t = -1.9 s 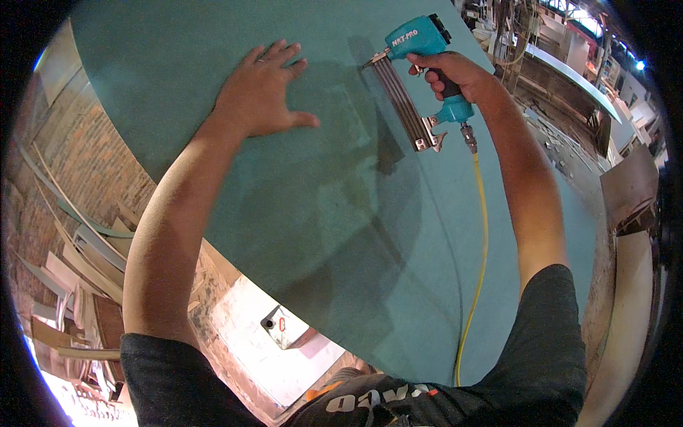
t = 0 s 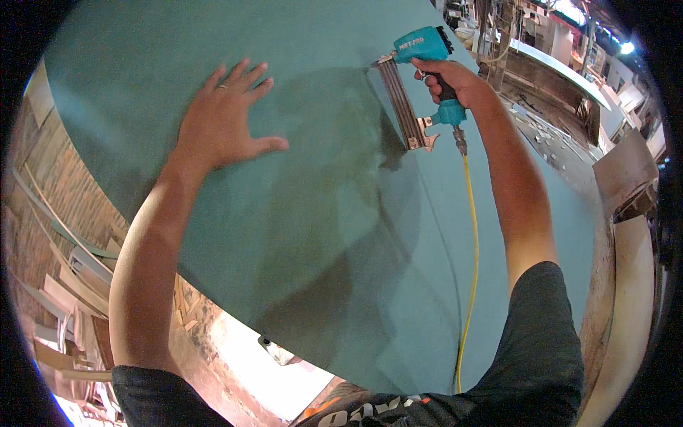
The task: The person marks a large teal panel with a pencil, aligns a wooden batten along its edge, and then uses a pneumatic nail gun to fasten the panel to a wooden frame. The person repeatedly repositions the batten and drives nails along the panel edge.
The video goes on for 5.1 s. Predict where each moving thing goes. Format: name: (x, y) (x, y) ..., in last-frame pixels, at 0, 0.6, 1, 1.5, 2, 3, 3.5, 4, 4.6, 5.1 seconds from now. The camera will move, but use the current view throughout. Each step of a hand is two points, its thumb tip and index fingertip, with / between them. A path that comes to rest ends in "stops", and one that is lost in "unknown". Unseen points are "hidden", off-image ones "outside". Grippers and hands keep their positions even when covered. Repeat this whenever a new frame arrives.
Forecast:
teal pneumatic nail gun: (426, 58) (432, 39) (434, 43) (444, 40) (441, 38) (534, 223) (517, 266) (498, 269) (458, 238) (500, 198)
left hand: (279, 141)/(265, 78) (277, 134)/(268, 69) (272, 129)/(266, 65) (268, 142)/(263, 77) (263, 146)/(260, 74) (249, 132)/(256, 93) (327, 322)/(329, 272) (332, 342)/(294, 306) (347, 325)/(266, 314) (360, 331)/(359, 303)
right hand: (411, 61)/(416, 76) (418, 39)/(422, 52) (421, 42)/(427, 56) (431, 36)/(433, 49) (429, 36)/(434, 49) (527, 225)/(521, 233) (509, 271)/(504, 277) (490, 279)/(486, 285) (445, 259)/(446, 260) (489, 212)/(487, 216)

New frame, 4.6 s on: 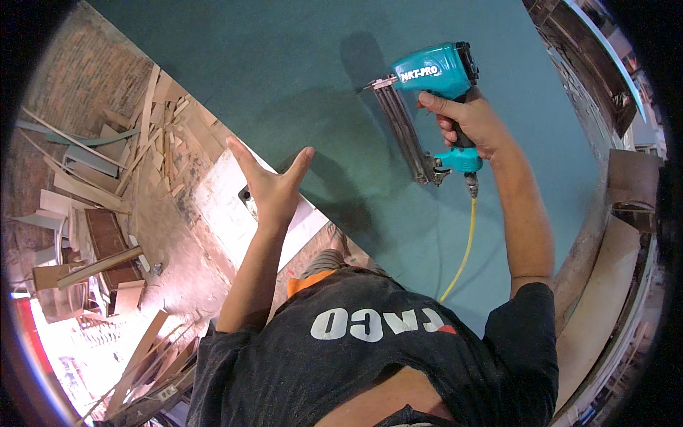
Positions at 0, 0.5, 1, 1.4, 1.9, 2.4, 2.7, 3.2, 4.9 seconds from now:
teal pneumatic nail gun: (439, 84) (493, 73) (490, 70) (494, 74) (488, 68) (496, 70) (485, 67) (497, 66) (502, 57)
left hand: (310, 151)/(234, 140) (317, 148)/(316, 107) (383, 73)/(378, 33) (384, 80)/(378, 35) (393, 105)/(385, 59) unknown
right hand: (420, 97)/(423, 107) (479, 79)/(478, 88) (477, 75)/(473, 85) (483, 77)/(477, 88) (474, 70)/(473, 81) (480, 73)/(479, 82) (473, 71)/(471, 80) (483, 67)/(481, 77) (490, 58)/(488, 68)

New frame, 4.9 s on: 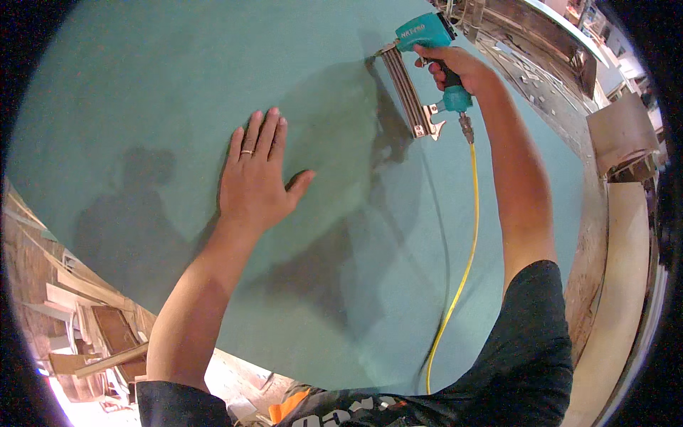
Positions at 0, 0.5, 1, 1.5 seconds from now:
teal pneumatic nail gun: (428, 44) (432, 44) (450, 96) outside
left hand: (306, 170)/(281, 118) (304, 168)/(279, 116) (300, 173)/(273, 123) (324, 167)/(317, 128)
right hand: (414, 51)/(420, 65) (417, 50)/(425, 64) (437, 102)/(449, 120) outside

